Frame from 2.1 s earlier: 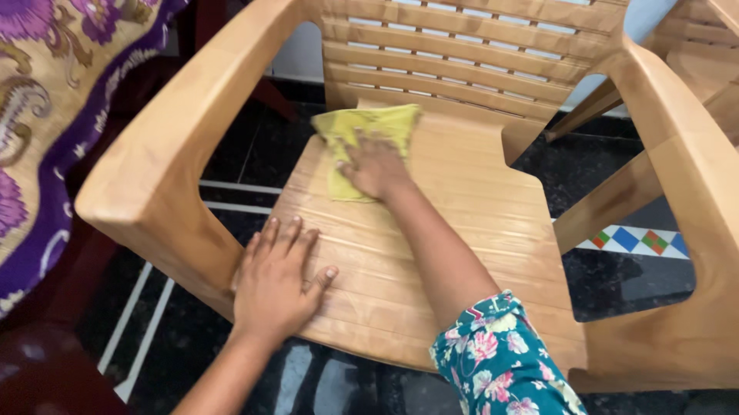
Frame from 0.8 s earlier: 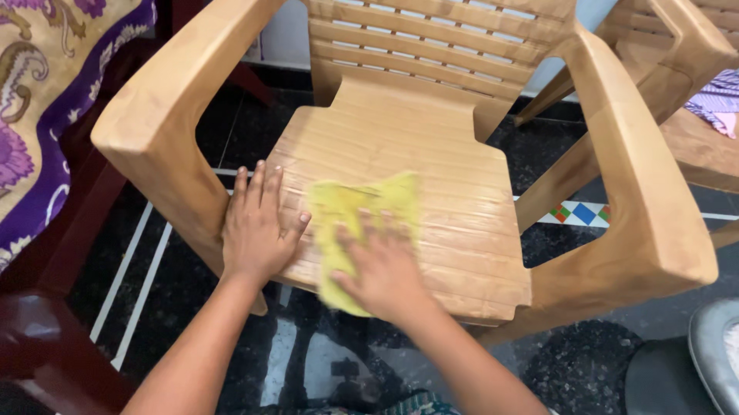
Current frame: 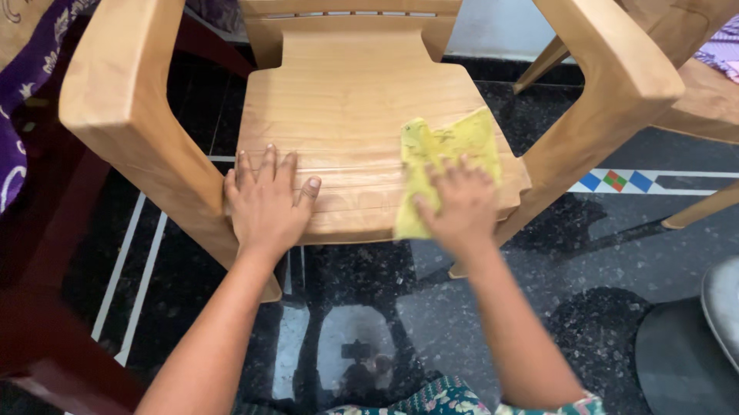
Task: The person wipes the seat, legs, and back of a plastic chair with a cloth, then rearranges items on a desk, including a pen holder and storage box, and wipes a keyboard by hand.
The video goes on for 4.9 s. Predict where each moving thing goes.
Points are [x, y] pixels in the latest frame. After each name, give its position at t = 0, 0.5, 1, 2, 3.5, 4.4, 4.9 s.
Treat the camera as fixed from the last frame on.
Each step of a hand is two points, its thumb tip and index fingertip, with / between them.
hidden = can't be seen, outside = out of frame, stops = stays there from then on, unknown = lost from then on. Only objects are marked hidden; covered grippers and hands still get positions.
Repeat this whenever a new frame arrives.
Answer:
yellow cleaning cloth: [448, 167] [374, 197] [393, 202] [500, 180] [522, 175] [513, 172] [453, 256]
left hand: [315, 180]/[290, 153] [294, 171]/[295, 162] [303, 168]/[289, 131] [300, 145]/[271, 123] [427, 167]/[423, 126] [430, 161]/[425, 122] [429, 161]/[423, 129]
right hand: [413, 198]/[425, 170] [360, 244]/[357, 214] [346, 251]/[366, 212] [481, 222]/[494, 196] [479, 187]/[524, 185] [483, 179]/[531, 171] [448, 249]/[469, 245]

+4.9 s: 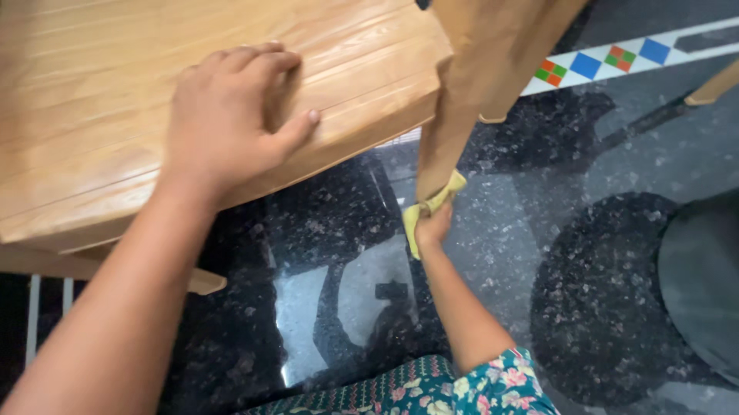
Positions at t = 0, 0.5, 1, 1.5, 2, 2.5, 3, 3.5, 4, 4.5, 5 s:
yellow cleaning cloth: [430, 210] [311, 250] outside outside [123, 314] [47, 317] [220, 310] [143, 320] [320, 301] outside outside
tan plastic armchair: [185, 69] [185, 69] [185, 69] [185, 69] [185, 69] [185, 69] [185, 69] [191, 90] [260, 81] [239, 64] outside
left hand: [310, 114]/[288, 62] [323, 296]/[281, 240] outside [33, 293]/outside [163, 307]/[115, 293] [109, 290]/outside [207, 304]/[181, 293] [109, 285]/[115, 261] [328, 312]/[324, 290] outside unknown
right hand: [421, 203]/[447, 192] [306, 288]/[306, 243] [85, 231]/[49, 175] [127, 218]/[125, 178] [115, 222]/[106, 180] [141, 211]/[128, 175] [147, 205]/[133, 166] [219, 203]/[201, 176] [411, 176]/[454, 114] [385, 264]/[439, 184] [436, 272]/[471, 169]

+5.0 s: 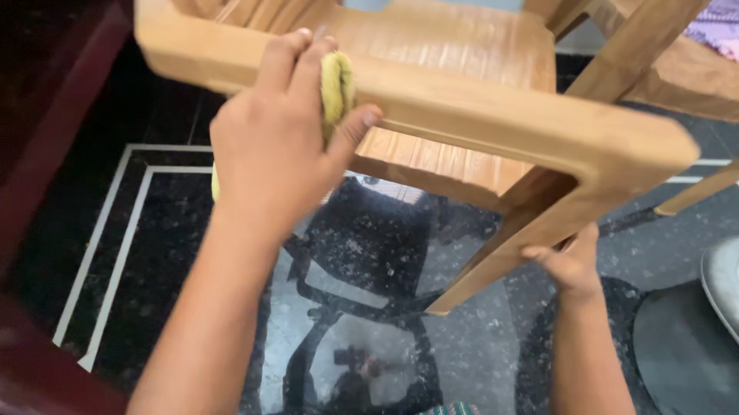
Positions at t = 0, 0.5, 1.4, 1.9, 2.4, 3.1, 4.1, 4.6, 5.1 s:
yellow cleaning cloth: [333, 95] [432, 231] [401, 134] [555, 87] [626, 170] [562, 174] [353, 222] [330, 260] [317, 283]
tan plastic armchair: [416, 98] [435, 69] [435, 69] [401, 80] [429, 91] [419, 79] [367, 153] [336, 161] [344, 164]
left hand: [374, 113]/[325, 43] [438, 213]/[432, 156] [252, 61]/[318, 20] [353, 144]/[303, 106] [332, 138]/[277, 106] [299, 112]/[258, 81] [334, 148]/[319, 120] [324, 139]/[303, 158] [318, 138]/[299, 145]
right hand: [525, 248]/[550, 193] [513, 242]/[527, 204] [363, 156]/[374, 111] [547, 129]/[549, 81] [589, 182]/[648, 159] [529, 181]/[585, 168] [293, 198]/[294, 168] [272, 250]/[285, 226] [302, 289]/[299, 278]

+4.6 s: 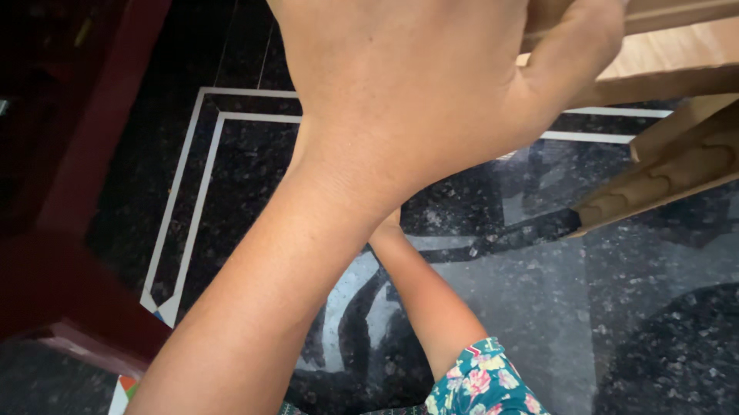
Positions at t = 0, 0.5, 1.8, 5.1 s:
yellow cleaning cloth: [414, 208] [386, 230] [594, 142] hidden
tan plastic armchair: [554, 46] [588, 45] outside hidden
left hand: outside/[500, 36] outside/[506, 2] outside unknown
right hand: [343, 193]/[357, 164] [370, 237]/[366, 224] [591, 167]/[623, 149] unknown

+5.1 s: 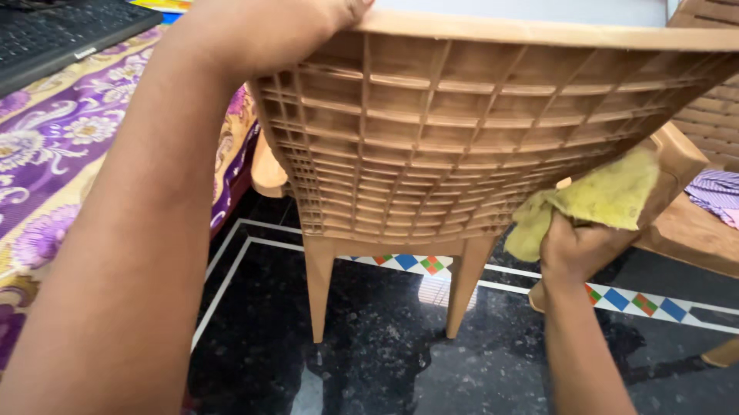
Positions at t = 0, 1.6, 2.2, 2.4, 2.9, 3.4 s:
yellow cleaning cloth: [589, 202] [421, 23] [676, 95] [671, 88] [542, 171] [471, 165]
tan plastic armchair: hidden hidden [425, 151] [424, 150] [420, 156] [397, 165]
right hand: [556, 193]/[573, 180] [379, 48]/outside [718, 81]/[709, 17] [658, 99]/[725, 33] [562, 155]/[591, 108] [457, 175]/[499, 119]

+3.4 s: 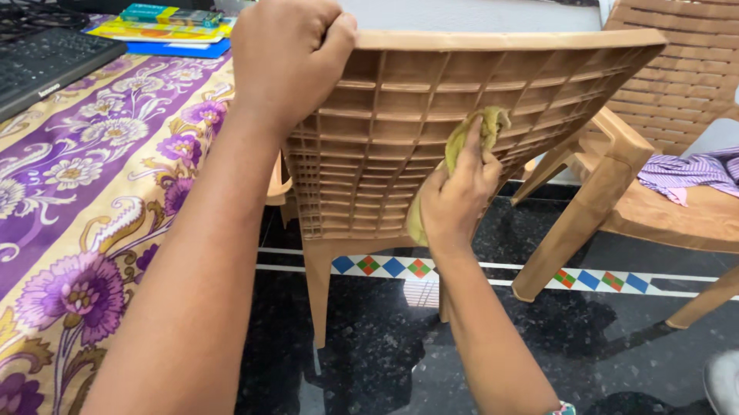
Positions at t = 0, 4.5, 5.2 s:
yellow cleaning cloth: [460, 161] [466, 331] [657, 130]
tan plastic armchair: [398, 167] [408, 167] [432, 185]
left hand: [344, 19]/[328, 39] [267, 29]/[255, 43] [283, 71]/[284, 58]
right hand: [448, 172]/[481, 119] [479, 336]/[479, 305] [652, 136]/[672, 105]

